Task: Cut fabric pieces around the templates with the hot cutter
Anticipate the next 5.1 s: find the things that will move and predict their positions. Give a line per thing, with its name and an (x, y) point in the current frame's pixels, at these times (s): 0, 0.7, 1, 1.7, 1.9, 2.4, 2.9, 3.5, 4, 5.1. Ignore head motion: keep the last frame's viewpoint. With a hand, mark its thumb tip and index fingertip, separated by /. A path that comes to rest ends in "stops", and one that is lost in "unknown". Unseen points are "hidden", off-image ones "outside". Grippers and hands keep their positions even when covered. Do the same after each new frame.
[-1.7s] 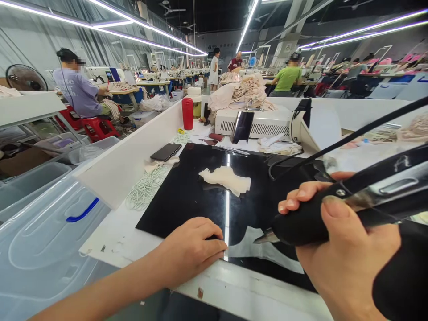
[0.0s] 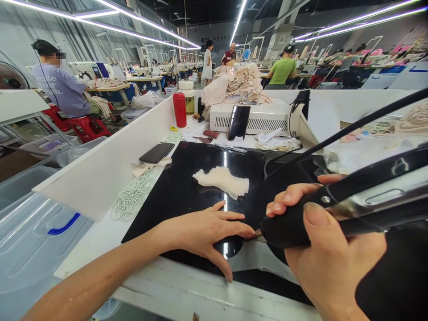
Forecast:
black electric hot cutter: (354, 198) (354, 211) (352, 224) (375, 216) (413, 210) outside (404, 206) (401, 211) (423, 228) (426, 237)
thin translucent fabric piece: (255, 257) (252, 259) (247, 262) (251, 255) (254, 251) (240, 241) (241, 248) (239, 248) (238, 248) (251, 235)
left hand: (237, 280)/(261, 240) (236, 284)/(262, 240) (236, 282)/(263, 239) (234, 277)/(252, 247) (229, 254)/(229, 250) (244, 251)/(250, 229) (247, 292)/(258, 242) (244, 290)/(262, 244) (243, 287)/(262, 243) (237, 242)/(243, 239)
right hand: (296, 197)/(321, 181) (297, 209)/(315, 187) (296, 229)/(309, 199) (308, 214)/(326, 189) (346, 200)/(379, 182) (335, 197)/(356, 180) (312, 205)/(338, 188) (306, 211)/(325, 199) (324, 227)/(332, 201) (354, 227)/(383, 206)

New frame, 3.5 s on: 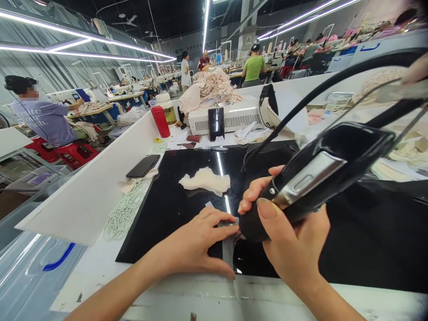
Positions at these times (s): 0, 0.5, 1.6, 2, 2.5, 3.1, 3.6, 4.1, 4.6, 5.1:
black electric hot cutter: (314, 181) (320, 191) (332, 198) (333, 180) (298, 190) (306, 186) (303, 198) (300, 207) (290, 223) (332, 203)
thin translucent fabric piece: (229, 243) (227, 242) (238, 227) (240, 239) (238, 244) (237, 239) (242, 236) (241, 237) stops
left hand: (237, 281)/(248, 234) (235, 279)/(248, 233) (225, 237)/(231, 233) (232, 245)/(239, 243) (234, 257)/(242, 243) (233, 256)/(243, 243) (236, 276)/(247, 250) (233, 274)/(246, 250) (233, 275)/(247, 250) (229, 275)/(239, 254)
right hand: (254, 196)/(272, 182) (260, 206)/(273, 183) (291, 201)/(312, 179) (294, 178)/(317, 158) (260, 197)/(278, 175) (265, 190)/(285, 172) (265, 199)/(287, 175) (265, 209)/(282, 183) (265, 225)/(279, 194) (290, 199)/(317, 174)

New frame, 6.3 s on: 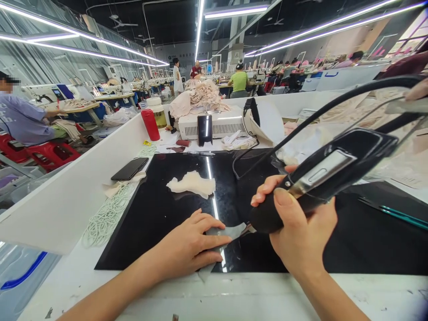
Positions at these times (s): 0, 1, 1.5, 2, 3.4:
black electric hot cutter: (321, 176) (333, 173) (327, 172) (325, 163) (325, 163)
thin translucent fabric piece: (224, 236) (225, 236) (222, 239) (222, 240) (197, 185)
left hand: (222, 259)/(233, 242) (220, 257)/(233, 242) (212, 234)/(219, 220) (210, 230)/(209, 233) (191, 182)/(190, 179)
right hand: (271, 185)/(289, 172) (280, 180)/(300, 168) (275, 180)/(295, 171) (311, 194)/(335, 175) (204, 182)/(202, 186)

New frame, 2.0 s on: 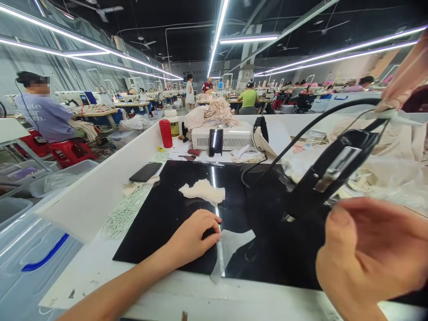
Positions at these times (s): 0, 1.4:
thin translucent fabric piece: (229, 246) (206, 192)
left hand: (218, 235)/(217, 238) (201, 189)/(200, 186)
right hand: (317, 207)/(338, 191) (213, 189)/(211, 193)

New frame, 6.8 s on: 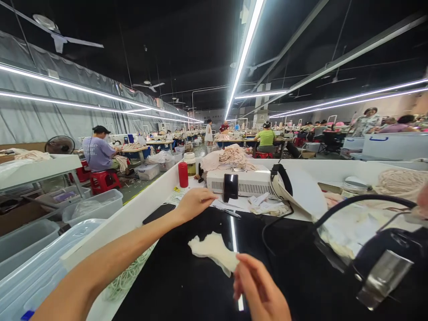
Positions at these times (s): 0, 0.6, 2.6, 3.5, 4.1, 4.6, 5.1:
white paper template: (219, 203) (243, 259) hidden (205, 320) (200, 320) stops
clear ballpoint pen: (232, 213) (232, 213) (232, 213) (227, 216) (252, 277) (268, 307) (265, 312)
left hand: (213, 200)/(218, 201) (208, 245)/(216, 247) unknown
right hand: (247, 259)/(240, 256) (252, 248)/(240, 241) (239, 213)/(240, 212) (223, 215)/(224, 209) (233, 253)/(228, 287) (229, 291)/(248, 316) (228, 293)/(245, 320)

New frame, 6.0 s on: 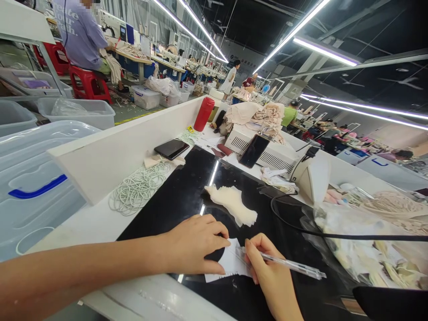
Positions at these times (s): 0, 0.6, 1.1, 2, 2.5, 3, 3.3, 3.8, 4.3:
white paper template: (231, 261) (231, 261) (231, 261) (231, 261) (231, 261) (233, 261) (242, 261) (245, 198) (231, 197)
clear ballpoint pen: (282, 262) (295, 269) (287, 205) (257, 175) (240, 182) (244, 185) stops
left hand: (224, 276)/(229, 250) (224, 276)/(229, 249) (224, 276)/(228, 251) (218, 273)/(226, 249) (221, 274)/(224, 242) (218, 266)/(221, 247) (221, 252)/(222, 244) (231, 186)/(225, 189) (218, 193)/(216, 186)
right hand: (242, 238)/(250, 257) (257, 234)/(255, 241) (278, 194)/(282, 176) (259, 167)/(263, 164) (249, 175)/(252, 174) (248, 241)/(244, 227) (241, 237)/(236, 241) (241, 183)/(241, 187) (227, 192)/(231, 188)

